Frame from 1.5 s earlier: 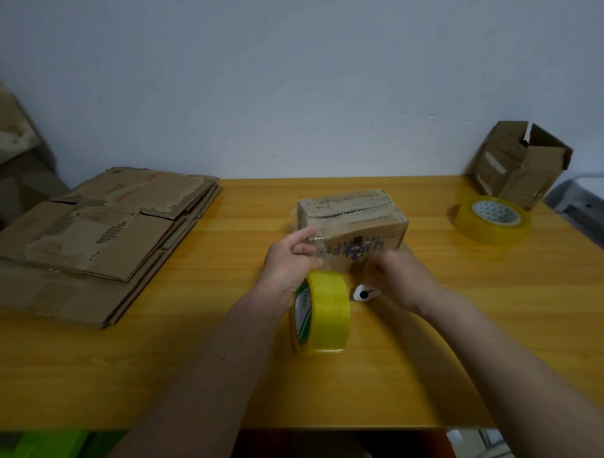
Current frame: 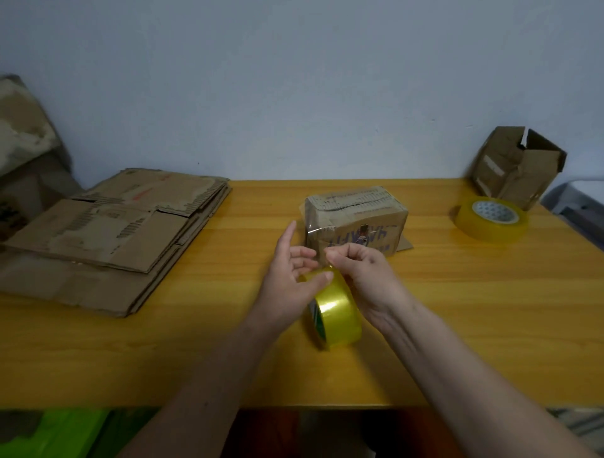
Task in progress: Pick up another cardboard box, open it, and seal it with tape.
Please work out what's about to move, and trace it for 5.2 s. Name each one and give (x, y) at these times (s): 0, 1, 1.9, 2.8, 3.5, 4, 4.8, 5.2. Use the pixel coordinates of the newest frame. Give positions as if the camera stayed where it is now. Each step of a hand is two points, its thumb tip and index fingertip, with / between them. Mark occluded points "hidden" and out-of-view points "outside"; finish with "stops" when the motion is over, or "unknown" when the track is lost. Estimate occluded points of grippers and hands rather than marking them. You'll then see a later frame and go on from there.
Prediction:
small cardboard box with blue writing: (356, 225) (356, 225) (369, 228) (316, 228) (309, 229) (306, 229) (306, 223) (307, 228)
yellow tape roll with green core: (334, 309) (338, 312) (441, 292) (462, 291) stops
left hand: (331, 275)/(294, 220) (322, 267)/(320, 275) (363, 217)/(374, 203) (306, 224)/(311, 215) (315, 271)/(303, 218) (289, 228)/(304, 218) (321, 244)/(300, 224) (298, 212)/(302, 229)
right hand: (324, 256)/(330, 261) (338, 255)/(334, 240) (429, 305)/(432, 243) (336, 179)/(328, 199) (315, 256)/(313, 218) (313, 241)/(313, 211) (320, 217)/(319, 214) (308, 245)/(313, 211)

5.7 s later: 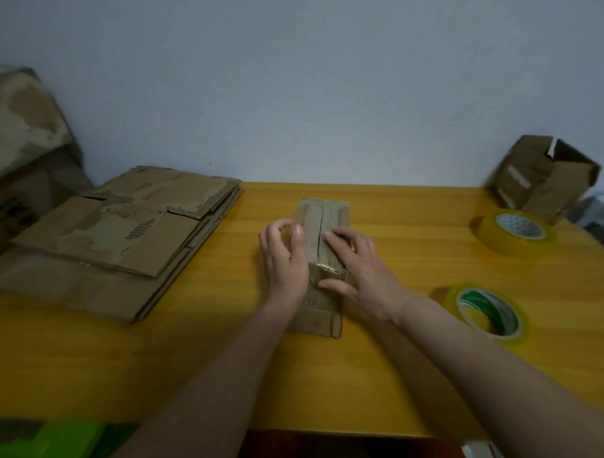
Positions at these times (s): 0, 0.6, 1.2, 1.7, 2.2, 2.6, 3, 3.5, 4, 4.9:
small cardboard box with blue writing: (319, 255) (298, 250) (309, 266) (330, 271) (336, 269) (339, 265) (337, 263) (335, 255) (348, 239) (332, 236)
left hand: (297, 228)/(293, 224) (312, 260)/(304, 215) (357, 286)/(324, 229) (353, 286)/(349, 243) (340, 284)/(342, 262) (350, 287)/(340, 264) (354, 291)/(330, 244) (373, 265)/(310, 228) (299, 232)/(304, 237) (289, 232)/(285, 233)
right hand: (319, 280)/(326, 229) (363, 294)/(358, 286) (335, 237)/(343, 223) (369, 252)/(358, 238) (326, 233)/(323, 215) (333, 209)/(332, 217) (351, 229)/(368, 214) (375, 282)/(358, 267) (381, 241)/(365, 245) (348, 242)/(354, 214)

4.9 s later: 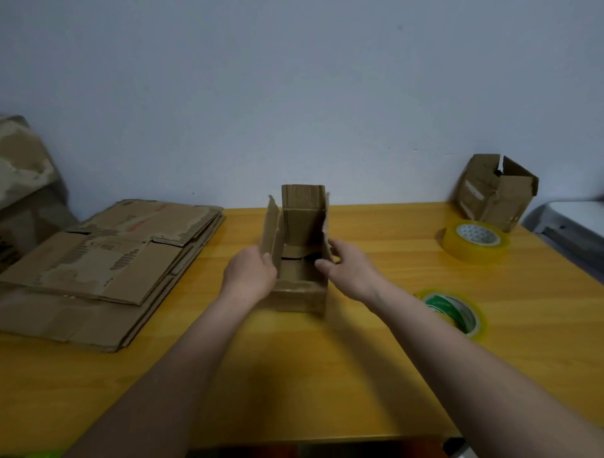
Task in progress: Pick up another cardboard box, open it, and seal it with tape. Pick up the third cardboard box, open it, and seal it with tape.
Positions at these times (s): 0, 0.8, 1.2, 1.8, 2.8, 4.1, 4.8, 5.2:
small cardboard box with blue writing: (298, 253) (433, 169) (453, 192) (462, 196) stops
cardboard box with red print and torn surface: (113, 246) (113, 246) (113, 246) (113, 246) (112, 247) (280, 225) (300, 243) (290, 234)
left hand: (264, 252)/(261, 253) (413, 163)/(418, 171) (438, 182)/(435, 189) (373, 233)/(361, 222) (100, 284)/(89, 284) (215, 287)/(214, 279) (337, 219)/(306, 189) (279, 181)/(285, 194)
right hand: (317, 258)/(322, 233) (473, 171)/(462, 169) (491, 184)/(483, 183) (434, 207)/(417, 199) (183, 307)/(145, 281) (295, 224)/(293, 218) (327, 184)/(299, 198) (312, 198)/(320, 194)

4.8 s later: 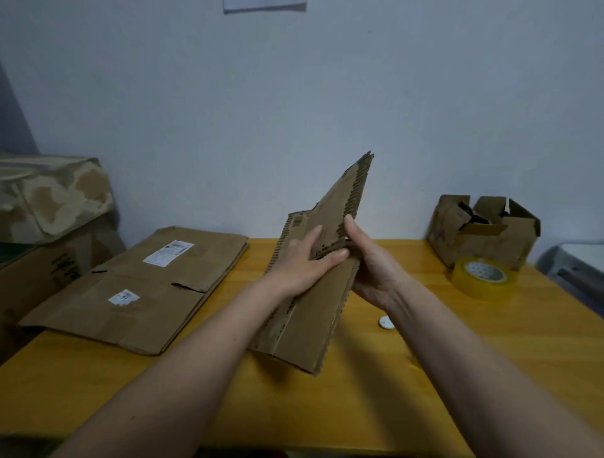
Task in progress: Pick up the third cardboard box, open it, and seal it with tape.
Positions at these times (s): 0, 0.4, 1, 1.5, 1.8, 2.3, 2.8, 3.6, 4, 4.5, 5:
cardboard box with red print and torn surface: (316, 269) (308, 261) (301, 269) (286, 288) (294, 281) (309, 299) (317, 305) (317, 305) (316, 304) (318, 305) (318, 315)
left hand: (347, 249)/(323, 223) (301, 216)/(305, 226) (224, 206)/(237, 215) (221, 228)/(235, 230) (218, 234)/(230, 246) (245, 268)/(203, 237) (291, 263)/(265, 252) (305, 283)/(280, 246) (292, 285)/(259, 227) (343, 310)/(314, 258) (310, 368)/(311, 280)
right hand: (339, 220)/(317, 230) (327, 231)/(334, 228) (383, 205)/(378, 206) (333, 234)/(334, 232) (379, 233)/(369, 228) (369, 251)/(359, 238) (377, 254)/(370, 245) (314, 260)/(322, 205) (301, 279)/(313, 264) (350, 233)/(366, 226) (323, 264)/(322, 271)

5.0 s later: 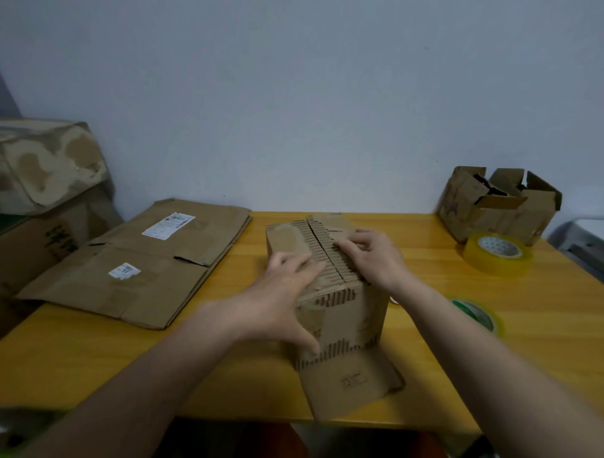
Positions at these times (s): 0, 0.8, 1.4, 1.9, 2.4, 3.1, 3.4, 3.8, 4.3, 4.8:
yellow tape roll with green core: (474, 321) (474, 321) (474, 321) (483, 342) (484, 275) (366, 217) (350, 220) (340, 202) (340, 205) (330, 210)
left hand: (324, 346)/(323, 255) (401, 305)/(357, 238) (374, 294)/(335, 238) (378, 262)/(372, 240) (377, 265)/(376, 227) (335, 225)/(337, 228) (303, 219)/(309, 223) (295, 229)/(303, 226) (256, 239)/(261, 239) (254, 241)/(254, 244)
right hand: (336, 238)/(333, 245) (361, 236)/(370, 221) (373, 231)/(375, 220) (455, 320)/(450, 300) (455, 287)/(457, 255) (363, 241)/(363, 220) (372, 246)/(361, 196) (346, 213)/(344, 212) (371, 218)/(368, 196) (359, 201)/(361, 202)

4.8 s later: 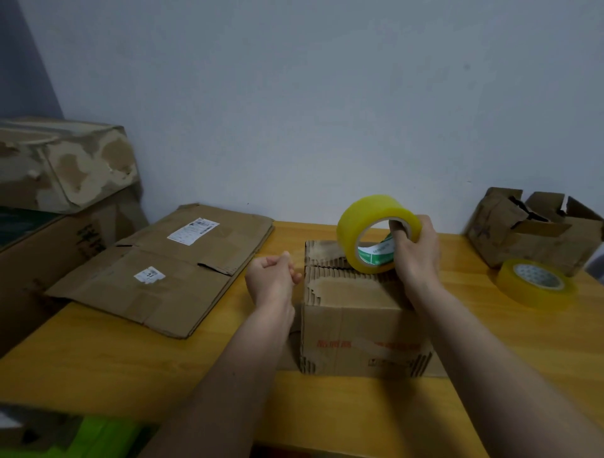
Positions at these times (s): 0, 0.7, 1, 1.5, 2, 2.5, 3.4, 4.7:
yellow tape roll with green core: (377, 234) (374, 236) (373, 236) (424, 238) (479, 257) (462, 289) (375, 330) (369, 322)
small white box cutter: (428, 298) (428, 298) (428, 298) (428, 298) (428, 298) (428, 298) (428, 298) (409, 271)
cardboard box with red print and torn surface: (363, 312) (365, 312) (368, 313) (372, 311) (376, 309) (368, 304) (365, 268) (364, 270)
left hand: (283, 255)/(284, 259) (306, 257)/(306, 246) (376, 314)/(323, 247) (389, 322)/(328, 245) (393, 322)/(347, 247) (385, 317)/(385, 257) (347, 261)/(374, 246) (380, 282)/(369, 236)
right hand: (396, 222)/(398, 223) (385, 239)/(394, 223) (386, 236)/(393, 228) (437, 239)/(442, 229) (509, 251)/(498, 223) (480, 289)/(480, 275) (383, 313)/(382, 329) (406, 271)/(404, 268)

